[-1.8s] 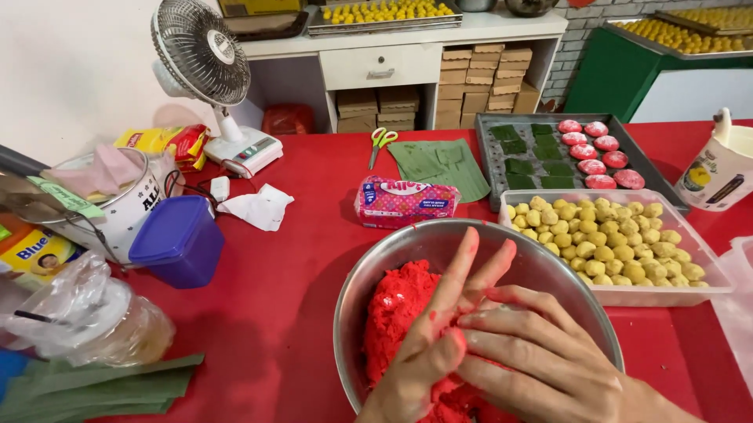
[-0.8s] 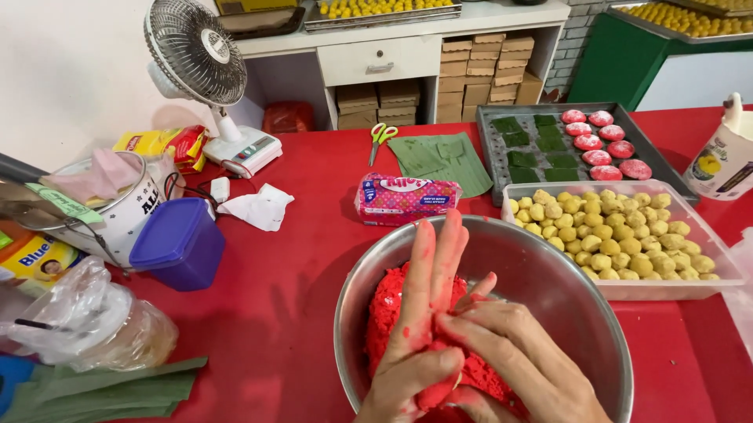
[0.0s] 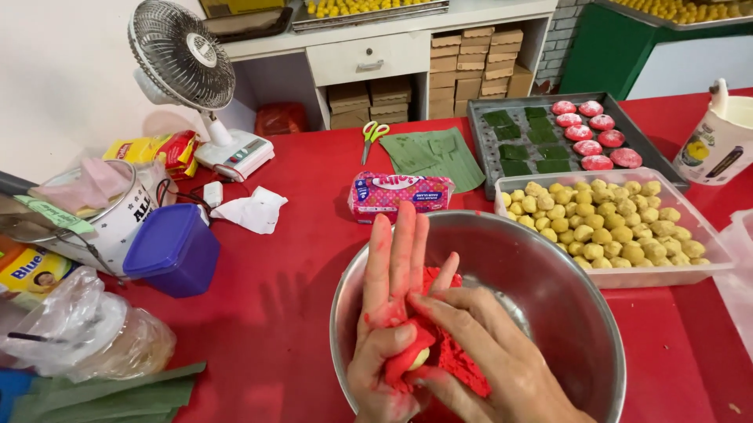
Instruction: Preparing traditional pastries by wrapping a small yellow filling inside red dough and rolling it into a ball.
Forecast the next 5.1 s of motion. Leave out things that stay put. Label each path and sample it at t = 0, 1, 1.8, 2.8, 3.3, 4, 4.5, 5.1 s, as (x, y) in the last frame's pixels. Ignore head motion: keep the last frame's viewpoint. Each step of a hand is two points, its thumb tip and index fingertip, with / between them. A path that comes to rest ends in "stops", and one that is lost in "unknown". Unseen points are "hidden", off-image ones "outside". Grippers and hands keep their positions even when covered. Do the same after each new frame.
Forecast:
red dough ball with yellow filling: (408, 350) (403, 333) (401, 336) (409, 345) (414, 338) (408, 336) (420, 341) (422, 354)
left hand: (409, 329)/(383, 221) (423, 319)/(410, 252) (390, 297)/(399, 239) (375, 312)/(436, 334) (403, 283)/(426, 257) (380, 279)/(412, 256) (378, 282)/(434, 310) (411, 305)/(421, 229)
right hand: (420, 370)/(413, 298) (448, 359)/(427, 315) (463, 345)/(453, 298) (427, 377)/(433, 355) (427, 372)/(426, 325) (433, 387)/(415, 332) (424, 386)/(439, 322) (432, 405)/(442, 315)

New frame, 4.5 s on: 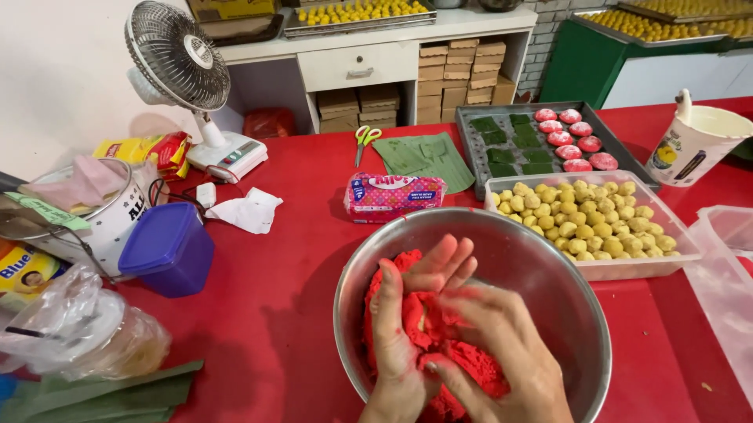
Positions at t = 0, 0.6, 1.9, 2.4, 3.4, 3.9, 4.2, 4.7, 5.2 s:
red dough ball with yellow filling: (425, 320) (428, 329) (431, 328) (429, 322) (431, 338) (439, 348) (439, 340) (442, 331) (444, 340)
left hand: (384, 267)/(437, 291) (421, 281)/(426, 214) (424, 260)/(457, 223) (402, 270)/(438, 206) (392, 262)/(437, 208) (434, 261)/(495, 238) (406, 250)/(453, 233) (415, 259)/(447, 215) (376, 266)/(443, 216)
right hand: (429, 362)/(442, 302) (437, 380)/(445, 296) (440, 349)/(426, 308) (449, 352)/(438, 302) (452, 371)/(431, 313) (439, 377)/(421, 327) (439, 371)/(432, 314) (429, 354)/(442, 266) (428, 376)/(424, 287)

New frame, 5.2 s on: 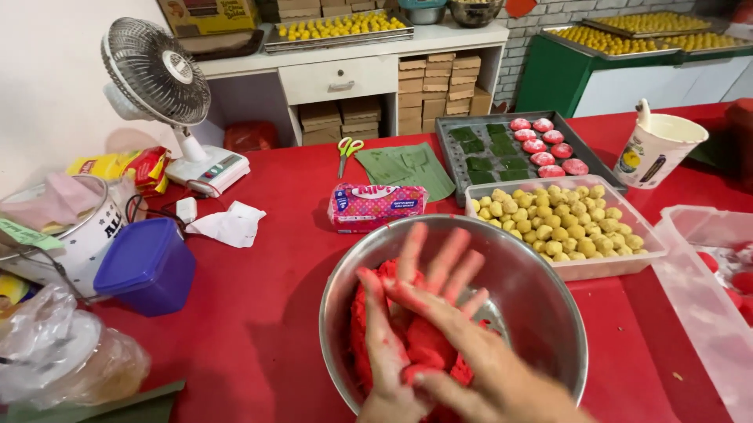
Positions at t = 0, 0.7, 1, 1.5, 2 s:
red dough ball with yellow filling: (429, 343) (438, 362) (419, 331) (447, 333) (456, 349)
left hand: (361, 274)/(425, 222) (371, 270)/(429, 230) (357, 272)/(391, 239) (393, 281)/(407, 236) (398, 278)/(464, 244)
right hand: (416, 379)/(408, 292) (428, 406)/(398, 323) (456, 340)/(449, 267) (470, 323)/(437, 267) (509, 345)/(421, 261)

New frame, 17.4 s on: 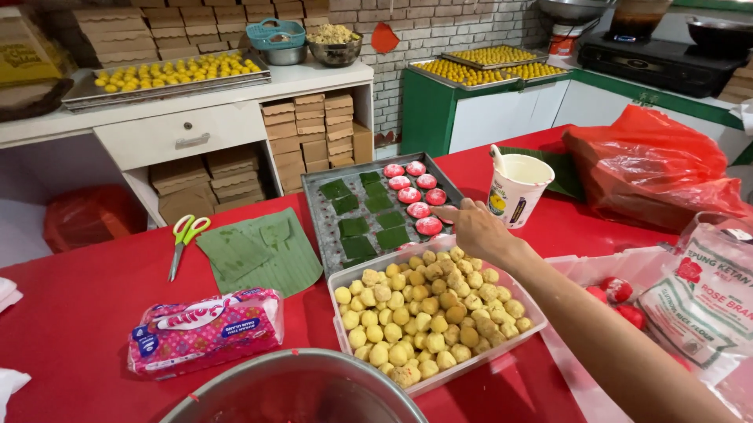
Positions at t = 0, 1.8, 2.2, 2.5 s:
right hand: (468, 220)/(431, 204) (396, 212)/(394, 187) outside outside

